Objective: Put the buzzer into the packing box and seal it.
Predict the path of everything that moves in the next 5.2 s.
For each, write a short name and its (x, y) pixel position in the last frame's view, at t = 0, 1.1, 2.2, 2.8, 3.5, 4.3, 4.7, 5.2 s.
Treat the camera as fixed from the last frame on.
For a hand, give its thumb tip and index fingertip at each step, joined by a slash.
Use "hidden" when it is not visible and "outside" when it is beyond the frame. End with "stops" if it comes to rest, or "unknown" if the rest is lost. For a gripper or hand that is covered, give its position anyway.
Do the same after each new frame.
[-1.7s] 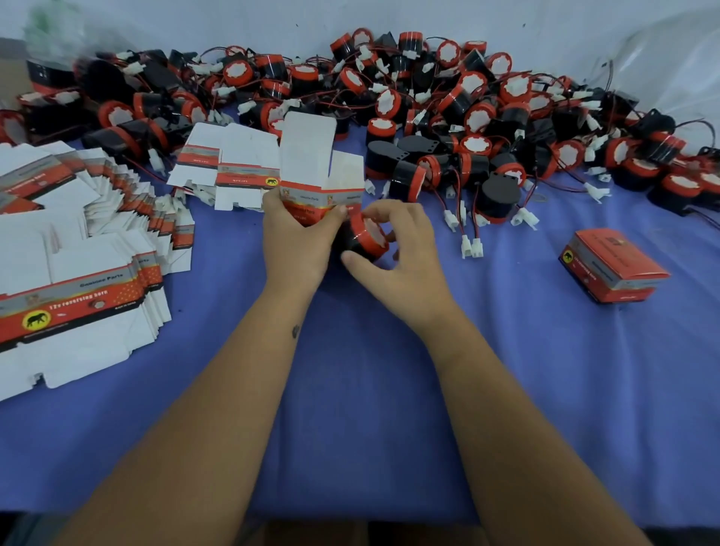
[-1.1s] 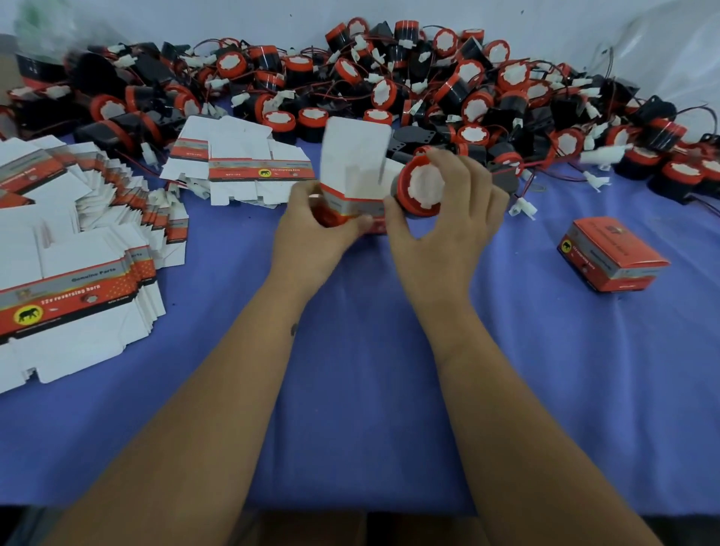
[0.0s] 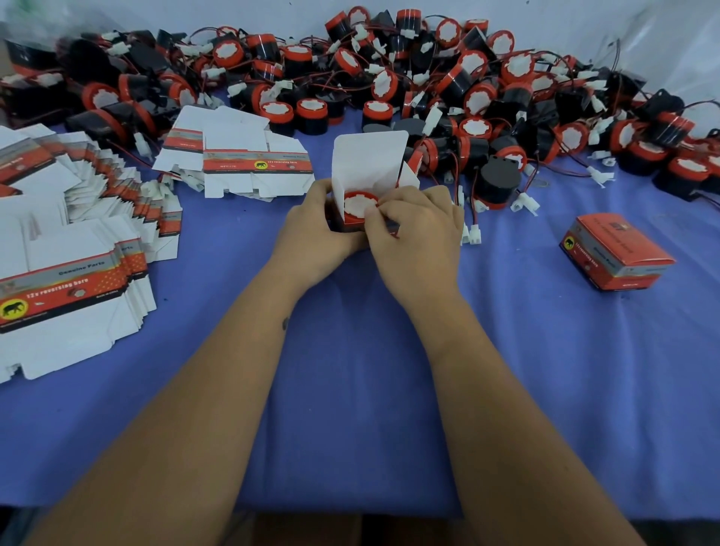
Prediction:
red cardboard packing box: (366, 208) (369, 224) (353, 219) (363, 236) stops
red and black wired buzzer: (360, 208) (354, 221) (350, 244) (343, 213) (345, 213) (354, 218) (353, 221) (349, 217)
left hand: (375, 230)/(347, 185) (349, 205)/(352, 179) (343, 217)/(343, 222) (353, 207)/(355, 185) (349, 211)/(353, 190) (348, 183)/(352, 178) (355, 185)/(347, 180) (348, 207)/(346, 176)
right hand: (377, 206)/(374, 223) (429, 177)/(427, 172) (330, 238)/(325, 239) (384, 181)/(380, 177) (374, 211)/(381, 198) (380, 225)/(360, 186) (375, 226)/(363, 189) (389, 204)/(389, 184)

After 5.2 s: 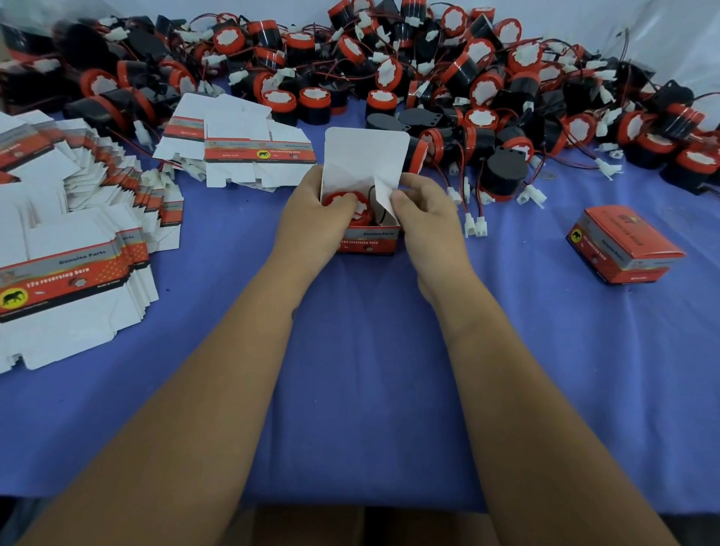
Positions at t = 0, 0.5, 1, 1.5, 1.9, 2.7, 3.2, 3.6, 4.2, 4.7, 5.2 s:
red cardboard packing box: (364, 229) (364, 226) (359, 225) (358, 224) (372, 217) (368, 213) (369, 211) (368, 211) (369, 208) (369, 206) (379, 208)
left hand: (353, 197)/(351, 165) (345, 179)/(356, 166) (343, 194)/(352, 167) (343, 194)/(347, 185) (348, 192)/(357, 182) (350, 207)/(367, 175) (348, 198)/(361, 178) (338, 201)/(363, 179) (358, 217)/(357, 185) (362, 217)/(360, 191) (357, 201)/(372, 197)
right hand: (395, 195)/(394, 174) (385, 196)/(381, 182) (388, 196)/(386, 180) (414, 215)/(380, 197) (392, 204)/(387, 190) (382, 208)/(383, 182) (391, 203)/(386, 178) (398, 203)/(396, 186) (392, 214)/(391, 205) (387, 212)/(395, 223) (375, 227)/(394, 198)

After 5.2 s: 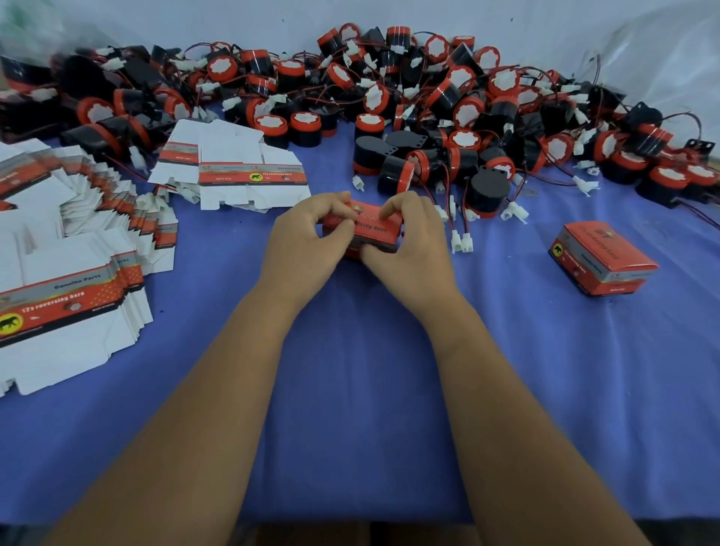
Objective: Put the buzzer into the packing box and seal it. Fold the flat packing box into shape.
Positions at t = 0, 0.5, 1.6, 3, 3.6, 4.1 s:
red cardboard packing box: (367, 229) (532, 232) (596, 241) stops
red cardboard packing box: (251, 171) (251, 171) (277, 185) (359, 207) (342, 202) (367, 194)
left hand: (346, 221)/(360, 218) (507, 244)/(543, 231) (312, 225)/(291, 192) (344, 217)/(323, 159) (304, 180)/(326, 167) (313, 150)/(363, 156)
right hand: (364, 246)/(382, 218) (512, 243)/(539, 235) (387, 233)/(377, 233) (409, 195)/(397, 195) (331, 255)/(377, 155) (385, 184)/(422, 139)

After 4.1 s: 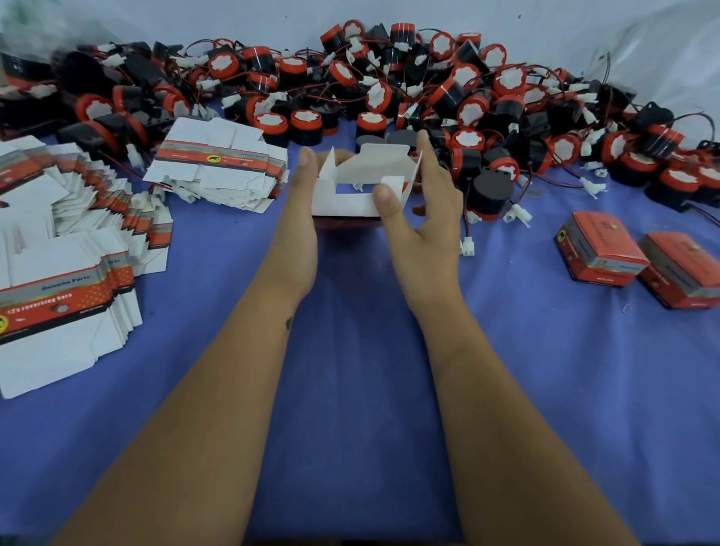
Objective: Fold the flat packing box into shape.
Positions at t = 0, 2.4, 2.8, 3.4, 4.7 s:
red cardboard packing box: (362, 196) (378, 216) (377, 217) (374, 223) (360, 208)
left hand: (308, 150)/(360, 157) (340, 194)/(361, 164) (340, 191)/(361, 164) (353, 197)/(362, 194) (347, 194)/(304, 165)

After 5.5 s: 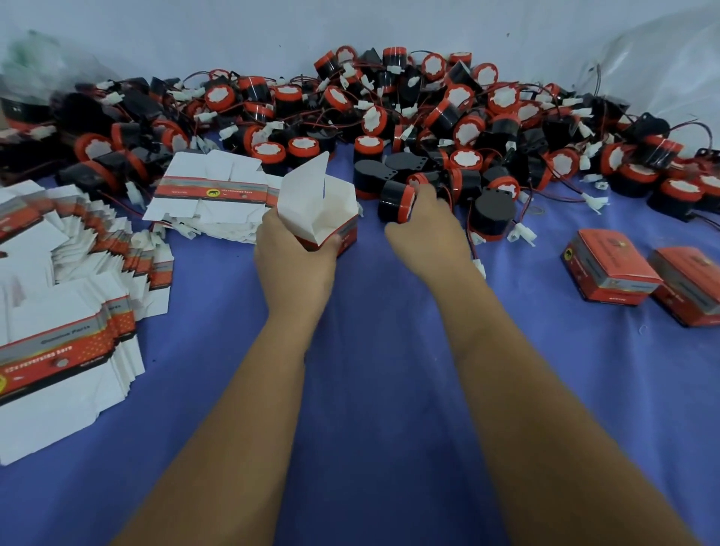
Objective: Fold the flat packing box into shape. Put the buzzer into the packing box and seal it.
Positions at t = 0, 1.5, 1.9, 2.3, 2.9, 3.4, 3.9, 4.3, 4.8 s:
red cardboard packing box: (322, 216) (346, 248) (353, 248) (359, 251) (360, 245) (357, 255) (354, 257) (359, 259) (370, 275)
red and black wired buzzer: (397, 203) (358, 223) (354, 216) (353, 232) (347, 226) (350, 240) (335, 239) (341, 241) (357, 258)
left hand: (346, 225)/(295, 208) (358, 255)/(337, 218) (354, 259)/(341, 219) (364, 264)/(347, 220) (361, 252)/(334, 215) (362, 265)/(342, 221) (353, 224)/(338, 202) (358, 232)/(349, 203) (364, 254)/(375, 233)
right hand: (399, 225)/(417, 185) (353, 243)/(369, 194) (352, 243)/(363, 213) (357, 254)/(356, 231) (414, 226)/(406, 247) (382, 228)/(380, 233) (374, 211)/(356, 236) (374, 221)/(377, 208) (398, 223)/(390, 213)

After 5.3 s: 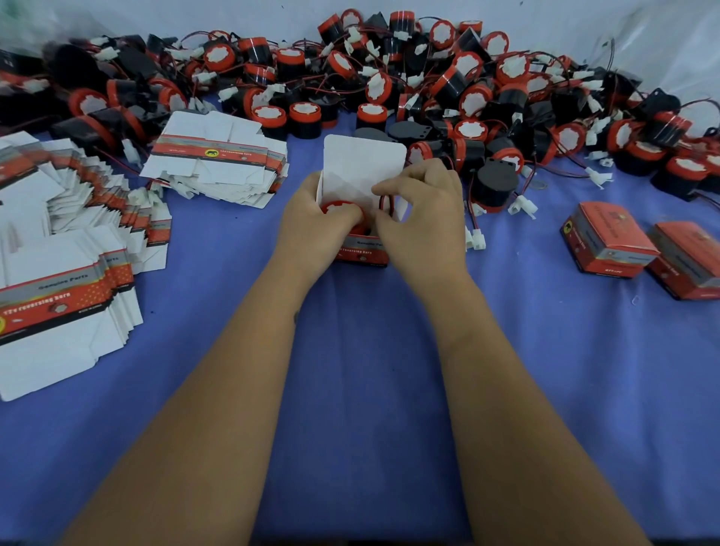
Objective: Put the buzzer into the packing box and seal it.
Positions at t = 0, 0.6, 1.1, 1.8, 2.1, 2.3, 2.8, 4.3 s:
left hand: (355, 209)/(351, 176) (360, 182)/(348, 170) (369, 192)/(342, 175) (338, 175)/(356, 175) (318, 183)/(357, 179) (328, 208)/(349, 180) (344, 209)/(347, 195) (352, 209)/(360, 185)
right hand: (379, 206)/(379, 188) (377, 209)/(386, 154) (401, 195)/(393, 168) (370, 209)/(365, 193) (373, 209)/(365, 190) (375, 203)/(364, 191) (391, 214)/(368, 200) (378, 213)/(373, 190)

